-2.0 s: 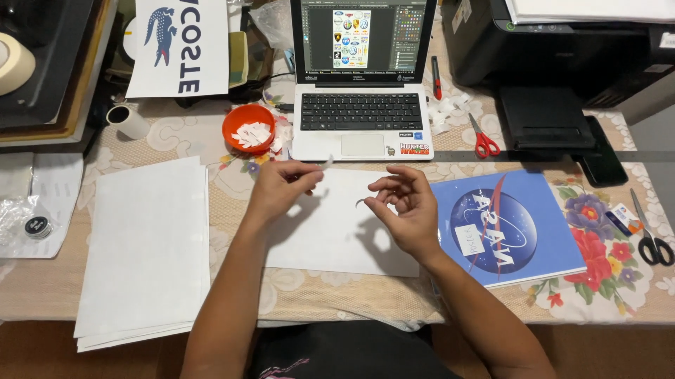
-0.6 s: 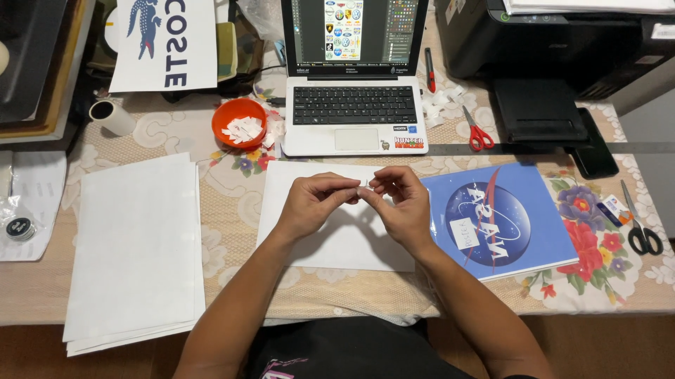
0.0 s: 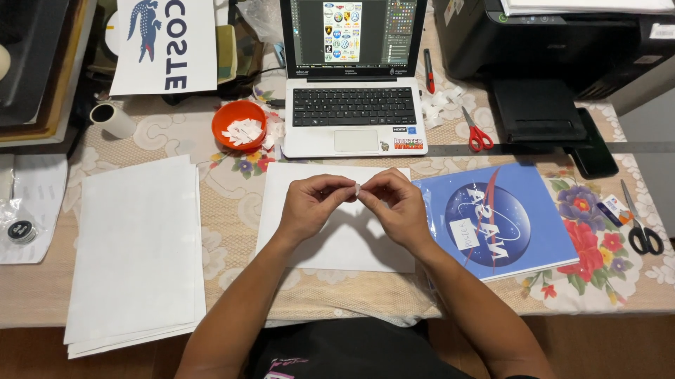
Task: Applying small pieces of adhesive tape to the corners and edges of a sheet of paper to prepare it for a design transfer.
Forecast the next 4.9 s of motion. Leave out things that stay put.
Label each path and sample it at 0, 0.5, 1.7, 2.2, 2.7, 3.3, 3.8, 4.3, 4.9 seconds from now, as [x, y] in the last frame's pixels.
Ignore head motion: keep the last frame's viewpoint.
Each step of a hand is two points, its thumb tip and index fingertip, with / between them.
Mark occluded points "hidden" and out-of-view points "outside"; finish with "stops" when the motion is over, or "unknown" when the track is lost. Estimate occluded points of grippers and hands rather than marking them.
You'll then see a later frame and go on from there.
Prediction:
right hand: [358, 192]/[363, 187] [359, 192]/[364, 188] [360, 194]/[369, 186] [364, 190]/[373, 184] [364, 189]/[373, 183] [366, 188]/[377, 184] [367, 189]/[379, 187] stops

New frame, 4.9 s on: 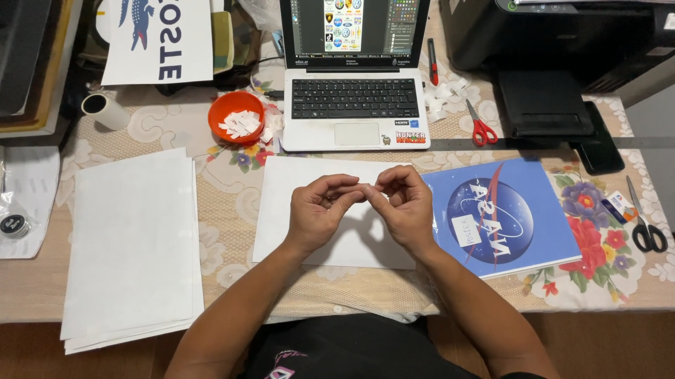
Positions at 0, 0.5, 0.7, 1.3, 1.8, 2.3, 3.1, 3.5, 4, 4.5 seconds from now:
left hand: [359, 193]/[358, 180] [360, 195]/[352, 176] [360, 194]/[355, 181] [352, 186]/[350, 172] [359, 189]/[359, 183] [366, 194]/[364, 183] [362, 190]/[366, 191] [366, 195]/[370, 201] [365, 194]/[368, 201] [370, 198]/[373, 204]
right hand: [368, 189]/[384, 182] [361, 190]/[381, 179] [364, 191]/[379, 175] [353, 198]/[367, 177] [368, 189]/[383, 170] [368, 186]/[387, 172] [356, 192]/[356, 182] [371, 183]/[370, 178] [386, 172]/[370, 179] [377, 178]/[374, 199]

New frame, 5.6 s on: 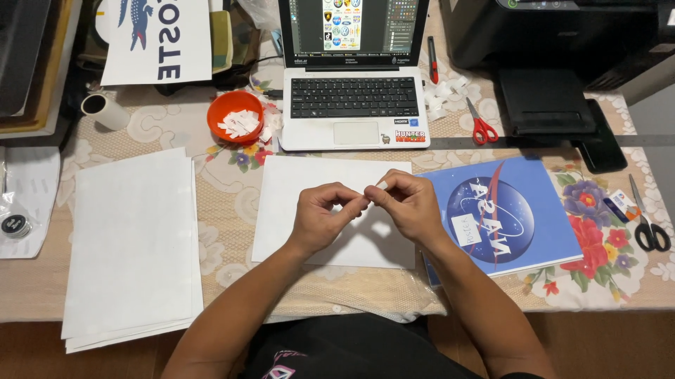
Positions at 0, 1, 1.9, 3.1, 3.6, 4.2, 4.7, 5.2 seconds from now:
small strip of white tape: [377, 189] [372, 192] [367, 197] [363, 191] [366, 182] [359, 189] stops
left hand: [365, 200]/[365, 201] [362, 197]/[368, 202] [357, 196]/[362, 202] [357, 197]/[359, 197] [351, 193]/[352, 187] [345, 185]/[354, 193] [349, 191]/[352, 195] [351, 191]/[353, 195]
right hand: [364, 190]/[373, 199] [383, 176]/[374, 196] [376, 187]/[377, 194] [377, 182]/[374, 195] [384, 177]/[370, 193] [374, 184]/[364, 201] stops

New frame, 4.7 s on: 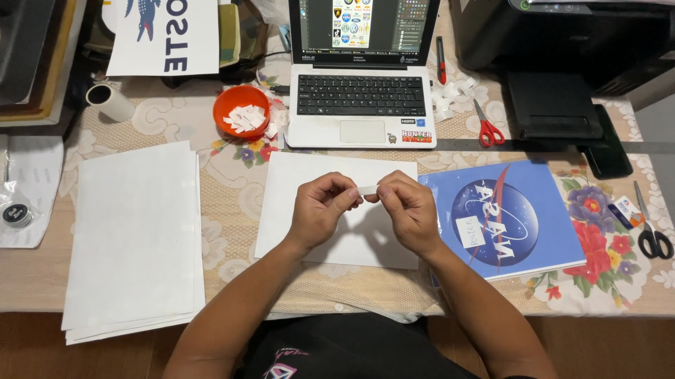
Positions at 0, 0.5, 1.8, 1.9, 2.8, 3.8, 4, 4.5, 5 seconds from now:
white sheet of paper: [339, 211] [339, 211] [339, 211] [339, 211] [339, 211] [347, 204] [335, 183] [304, 131] [265, 113]
small strip of white tape: [367, 189] [368, 187] [292, 126] [258, 119] hidden hidden hidden hidden hidden
left hand: [356, 190]/[359, 194] [357, 189]/[359, 194] [283, 134]/[283, 133] [245, 123]/[248, 123] [287, 171]/[284, 159] [284, 169]/[261, 166] [222, 156]/[228, 127] [341, 215]/[339, 174] [328, 225]/[334, 198]
right hand: [382, 186]/[372, 202] [385, 183]/[383, 189] [390, 177]/[384, 178] [386, 178]/[381, 180] [386, 204]/[393, 155] [416, 197]/[423, 174] [419, 184]/[422, 165] [399, 161]/[413, 141] [380, 214]/[389, 210]

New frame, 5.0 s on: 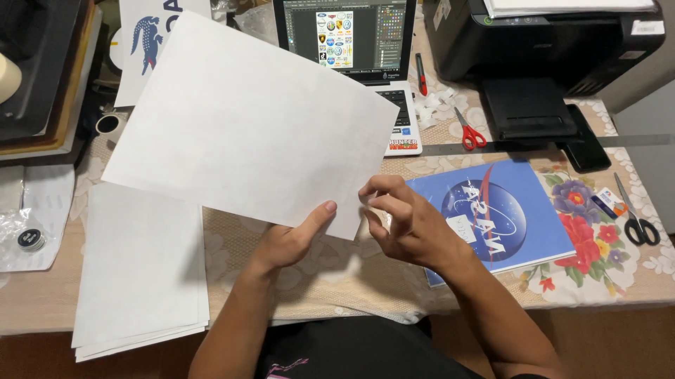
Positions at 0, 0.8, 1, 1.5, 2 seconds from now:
white sheet of paper: [256, 126] [261, 124] [260, 124] [260, 127] [303, 150]
left hand: [321, 228]/[326, 203] [337, 211]/[339, 200] [336, 215]/[337, 205] [322, 217]/[333, 206] [302, 208]/[303, 183]
right hand: [366, 212]/[371, 204] [366, 214]/[366, 213] [370, 215]/[372, 207] [366, 210]/[362, 211] [363, 231]/[374, 231]

